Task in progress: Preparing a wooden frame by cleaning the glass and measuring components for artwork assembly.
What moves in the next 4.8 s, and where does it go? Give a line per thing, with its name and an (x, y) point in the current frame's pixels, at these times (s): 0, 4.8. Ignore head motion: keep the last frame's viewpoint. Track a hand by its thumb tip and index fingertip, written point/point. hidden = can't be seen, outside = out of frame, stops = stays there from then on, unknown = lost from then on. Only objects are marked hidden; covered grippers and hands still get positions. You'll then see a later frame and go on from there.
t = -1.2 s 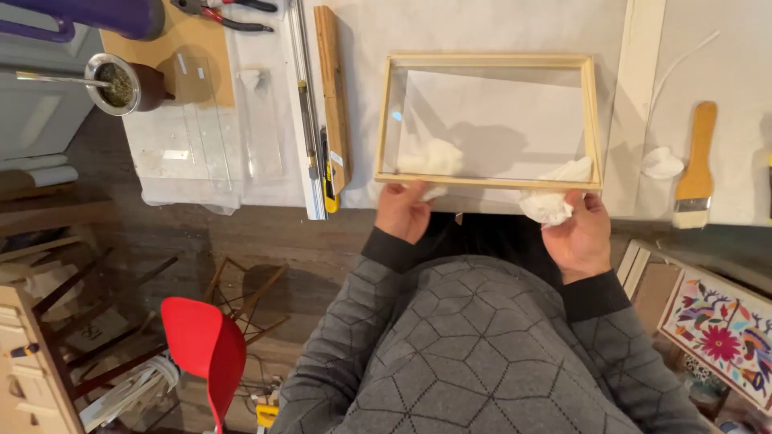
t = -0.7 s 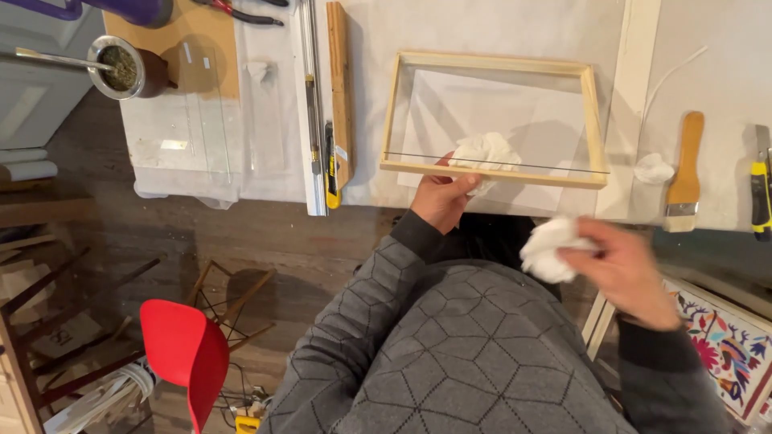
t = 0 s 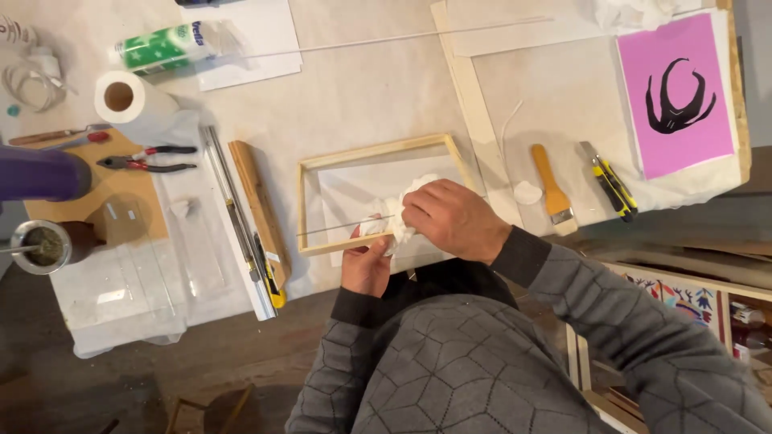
clear glass pane: (386, 190) (644, 245)
crumpled white paper towel: (413, 207) (727, 287)
left hand: (383, 238)/(377, 216) outside
right hand: (414, 222)/(412, 212) (736, 289)/(737, 287)

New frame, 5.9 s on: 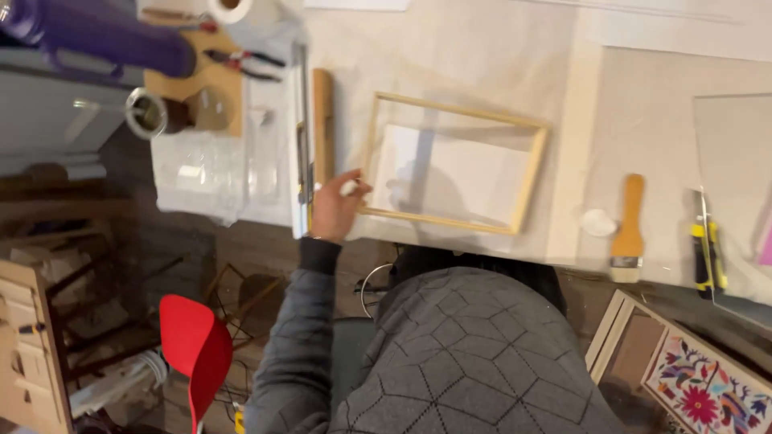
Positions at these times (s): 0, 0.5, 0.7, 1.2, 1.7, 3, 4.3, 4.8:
light wooden frame: (451, 163) (438, 165) (427, 171) (426, 171) (425, 172) (437, 173) (418, 195) (429, 174)
clear glass pane: hidden (443, 167) (390, 188) (381, 201) (402, 183) (437, 175) (423, 197) (433, 175)
crumpled white paper towel: hidden (515, 167) (440, 191) (415, 208) (434, 180) hidden (525, 210) (517, 167)
small crumpled white tissue: (351, 187) (351, 219) (355, 224) (355, 225) (357, 224) hidden (300, 179) (336, 154)
left hand: (362, 187)/(358, 171) (361, 222)/(349, 196) (372, 228)/(349, 196) (373, 223)/(348, 195) (378, 222)/(348, 193) (360, 205)/(348, 192) (321, 175)/(320, 156) (345, 146)/(342, 135)

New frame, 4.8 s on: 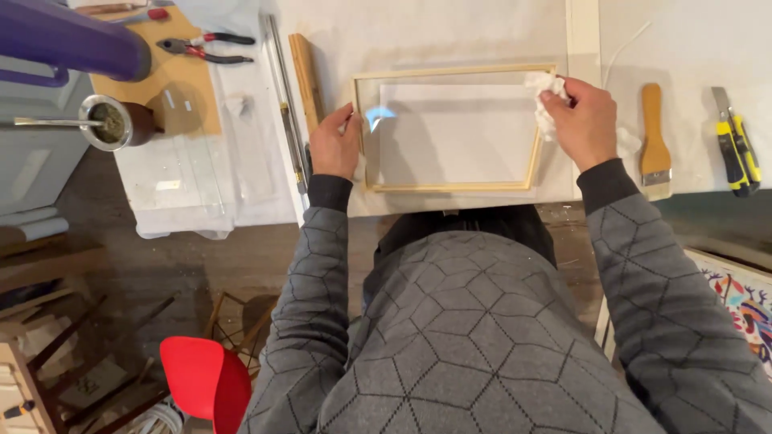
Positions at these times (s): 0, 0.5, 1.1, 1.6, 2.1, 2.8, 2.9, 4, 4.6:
light wooden frame: (454, 128) (446, 127) (443, 121) (444, 127) (452, 111) (450, 126) (452, 127) (454, 138) (515, 244)
crumpled white paper towel: (549, 101) (561, 128) (479, 112) (405, 188) (486, 172) (698, 45) stops
small crumpled white tissue: (345, 125) (346, 144) (346, 151) (341, 163) (460, 154) hidden hidden hidden hidden
left hand: (356, 114)/(348, 103) (355, 143)/(344, 132) (355, 148)/(349, 139) (354, 153)/(350, 144) (451, 128)/(456, 104) (370, 141)/(359, 123) (368, 141)/(359, 123) (371, 185)/(364, 174) (475, 403)/(473, 400)
right hand: (546, 94)/(557, 96) (559, 126)/(573, 110) (490, 110)/(489, 109) (415, 178)/(407, 172) (499, 163)/(493, 151) (549, 137)/(555, 128) (540, 144)/(546, 135) (549, 149)/(564, 143) (456, 294)/(468, 287)

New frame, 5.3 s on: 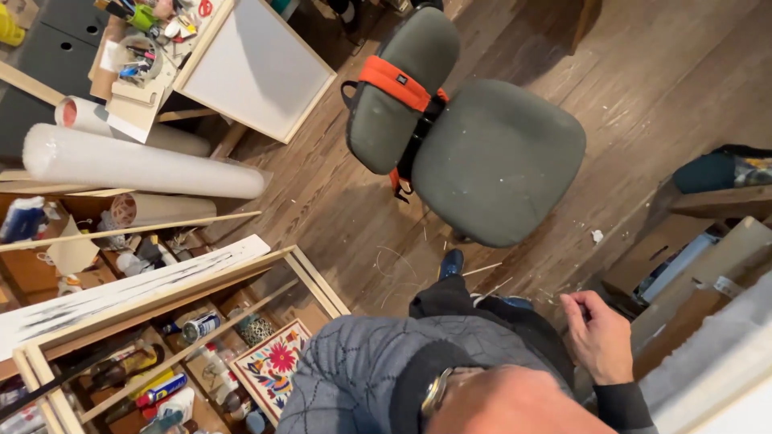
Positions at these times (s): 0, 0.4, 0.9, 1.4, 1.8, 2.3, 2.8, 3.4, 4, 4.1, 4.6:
light wooden frame: (733, 422) (733, 422) (733, 422) (733, 422) (733, 422) (733, 422) outside outside outside outside outside
round white cotton pad: (596, 354) (596, 354) (596, 354) (596, 354) (596, 354) (596, 354) (596, 354) outside outside hidden hidden
left hand: (555, 335)/(574, 343) (567, 224)/(586, 222) (508, 177)/(517, 172) (650, 232)/(683, 220) outside outside outside outside outside outside outside
right hand: (564, 300)/(571, 301) (530, 259)/(536, 260) (548, 297)/(552, 298) (549, 308)/(552, 308) (574, 334)/(575, 333) (767, 421)/(754, 412) outside outside outside outside outside

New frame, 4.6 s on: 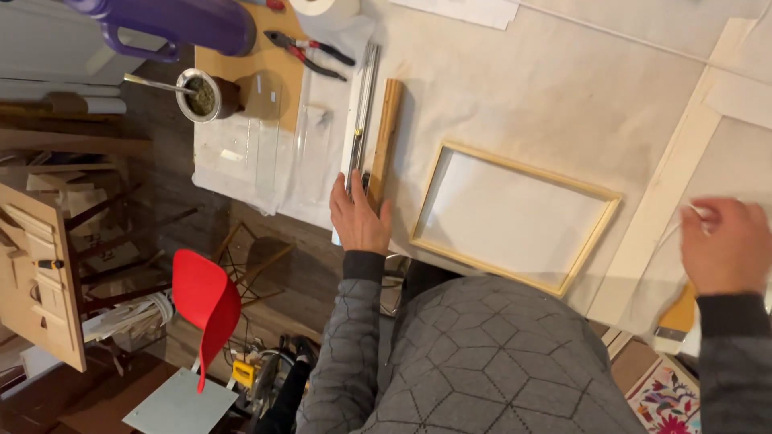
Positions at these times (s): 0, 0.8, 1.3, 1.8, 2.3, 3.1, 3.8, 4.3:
wooden-handled flat brush: (678, 316) (644, 259) (569, 276) (501, 292) (651, 241) (603, 318) (422, 250) (408, 196)
left hand: (386, 201)/(355, 170) (399, 208)/(397, 194) (364, 224)/(362, 210) (379, 227)/(380, 212) (399, 229)/(400, 209) (380, 196)/(384, 180) (353, 164)/(356, 146) (345, 159)/(345, 141)
right hand: (687, 219)/(699, 220) (635, 259)/(636, 259) (449, 205)/(445, 199) (514, 274)/(505, 274) (628, 245)/(619, 240) (574, 312)/(570, 309) (437, 251)/(436, 241) (422, 205)/(422, 195)

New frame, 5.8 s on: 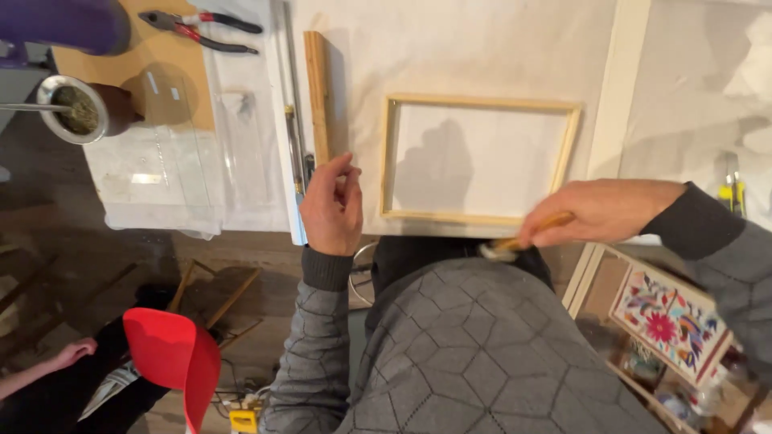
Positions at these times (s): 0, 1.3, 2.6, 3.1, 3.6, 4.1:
light wooden frame: (478, 160) (468, 164) (474, 152) (461, 128) stops
wooden-handled flat brush: (526, 234) (719, 125) stops
long thin white strip: hidden hidden outside outside (645, 42) (549, 208)
left hand: (351, 175)/(345, 157) (377, 181)/(371, 162) (373, 192)/(371, 178) (241, 14)/(237, 8) (530, 49)/outside (378, 193)/(375, 189)
right hand: (534, 192)/(522, 190) (629, 199)/(624, 179) (575, 30)/(584, 1) outside (582, 29)/(589, 27) (606, 207)/(613, 205)

